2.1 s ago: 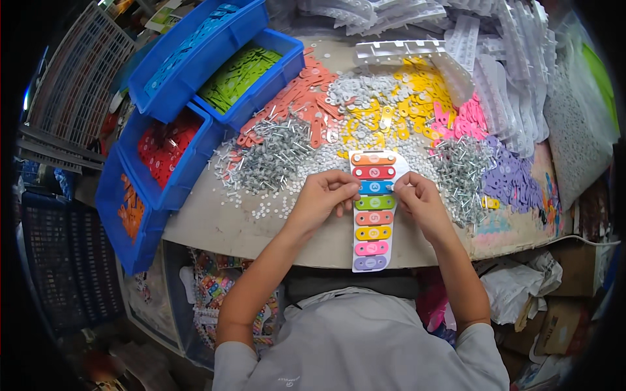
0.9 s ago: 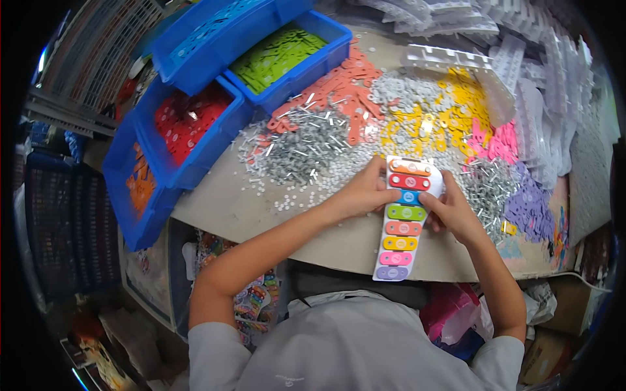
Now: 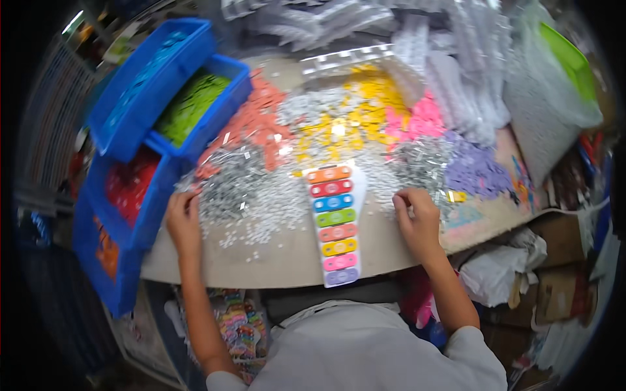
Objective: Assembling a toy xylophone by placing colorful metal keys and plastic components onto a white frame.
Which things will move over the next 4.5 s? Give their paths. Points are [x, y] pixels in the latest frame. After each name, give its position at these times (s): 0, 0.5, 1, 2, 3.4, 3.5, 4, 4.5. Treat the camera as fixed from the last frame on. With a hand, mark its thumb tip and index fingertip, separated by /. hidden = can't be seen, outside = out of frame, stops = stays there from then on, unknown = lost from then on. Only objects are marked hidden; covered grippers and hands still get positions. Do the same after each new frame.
left hand: [194, 198]/[193, 196] [197, 197]/[197, 194] [193, 195]/[192, 194] [329, 216]/[331, 213] [318, 210]/[305, 195] [267, 200]/[261, 188] [198, 207]/[196, 204] [195, 213]/[198, 214]
right hand: [401, 198]/[403, 195] [463, 151]/[465, 150] [471, 151]/[472, 152] [364, 209]/[366, 212] [373, 198]/[370, 207] [382, 194]/[381, 205] [387, 200]/[387, 203] [459, 156]/[459, 152]

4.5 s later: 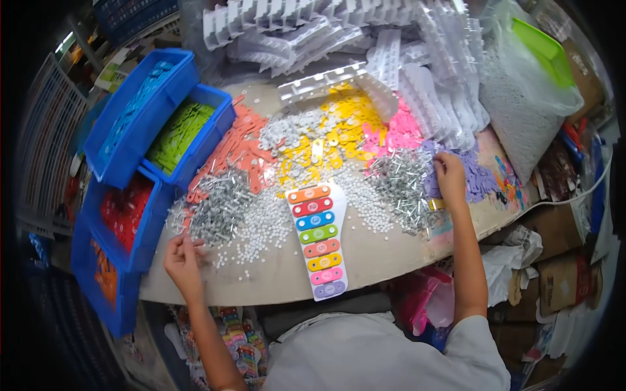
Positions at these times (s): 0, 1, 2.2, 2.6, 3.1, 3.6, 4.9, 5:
left hand: [188, 237]/[191, 237] [308, 248]/[312, 246] [327, 245]/[321, 224] [208, 229]/[207, 229] [188, 250]/[187, 248] [250, 267]/[248, 263] [321, 263]/[308, 248] [323, 264]/[306, 247]
right hand: [439, 162]/[439, 158] [345, 243]/[345, 239] [333, 242]/[343, 254] [357, 227]/[362, 239] [349, 239]/[353, 245] [447, 155]/[447, 150] [348, 255]/[355, 254] [347, 255]/[354, 254]

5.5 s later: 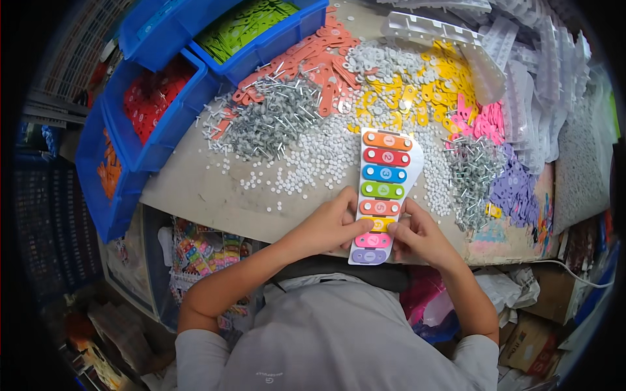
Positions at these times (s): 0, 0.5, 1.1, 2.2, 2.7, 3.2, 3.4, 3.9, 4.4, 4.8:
left hand: [374, 225]/[361, 213] [360, 221]/[353, 206] [220, 151]/[219, 145] [351, 243]/[354, 237] [361, 239]/[354, 217] [371, 239]/[363, 211] [376, 237]/[372, 210] [297, 186]/[298, 176] [219, 148]/[217, 145] [219, 145]/[217, 141]
right hand: [389, 225]/[384, 212] [402, 216]/[399, 209] [411, 209]/[409, 203] [433, 218]/[437, 212] [386, 239]/[395, 240] [387, 235]/[392, 238] [386, 236]/[383, 238] [420, 215]/[413, 224] [405, 223]/[405, 226] [504, 173]/[507, 171]

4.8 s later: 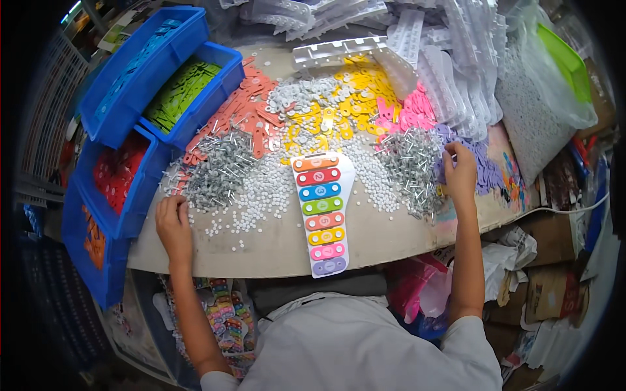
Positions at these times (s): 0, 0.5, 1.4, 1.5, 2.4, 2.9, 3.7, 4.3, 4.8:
toy xylophone with colorful keys: [324, 214] [324, 214] [328, 211] [328, 211] [332, 204] [211, 291] hidden hidden hidden
left hand: [181, 205]/[178, 202] [266, 252]/[269, 244] [331, 269]/[310, 245] [333, 268]/[313, 246] [335, 257]/[325, 251] [235, 302]/[202, 296] [198, 306]/[188, 304] [261, 247]/[258, 238] [266, 244]/[265, 237]
right hand: [445, 152]/[448, 148] [447, 154]/[448, 153] [352, 270]/[359, 264] [353, 267]/[360, 263] [352, 253]/[350, 241] [288, 307]/[273, 301] [299, 249]/[301, 250] [312, 149]/[315, 132] [332, 45]/[336, 50]

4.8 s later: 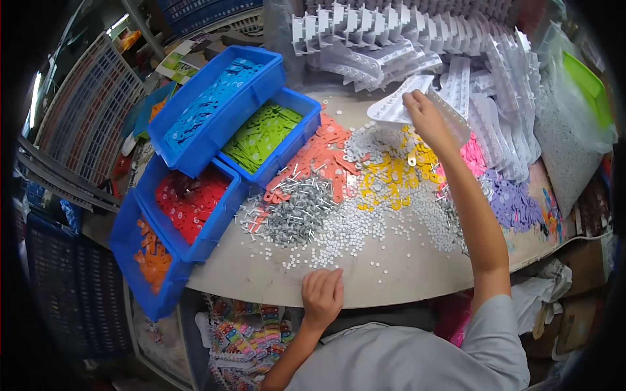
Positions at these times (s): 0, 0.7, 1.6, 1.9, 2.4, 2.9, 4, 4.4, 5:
white plastic xylophone frame: [401, 102] [395, 281] [392, 252] stops
left hand: [338, 278]/[338, 271] [371, 288]/[364, 263] [384, 259]/[375, 250] [358, 230]/[354, 226] [334, 206]/[330, 204] [335, 207]/[332, 205] [388, 226]/[387, 220] [337, 206]/[338, 201] [341, 204]/[343, 196]
right hand: [402, 102]/[404, 104] [407, 266]/[387, 254] [445, 199]/[445, 194] [443, 229]/[441, 225] [400, 219]/[406, 214] [384, 217]/[387, 212] [417, 227]/[412, 222] [397, 236]/[400, 222] [393, 240]/[392, 231]

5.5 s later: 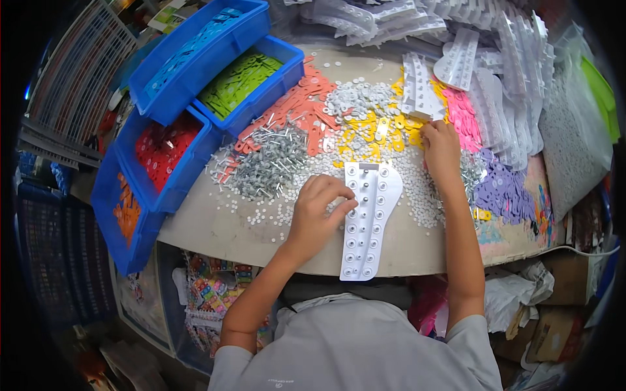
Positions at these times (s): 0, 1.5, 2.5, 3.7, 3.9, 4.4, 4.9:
left hand: [351, 203]/[347, 197] [290, 178]/[287, 175] [366, 238]/[361, 232] [324, 233]/[323, 225] [348, 254]/[342, 249] [364, 271]/[358, 264] [330, 212]/[328, 201]
right hand: [428, 136]/[426, 129] [375, 228]/[376, 223] [409, 139]/[417, 142] [372, 261]/[368, 256] [371, 263]/[364, 255] [378, 254]/[373, 247] [405, 180]/[406, 173]

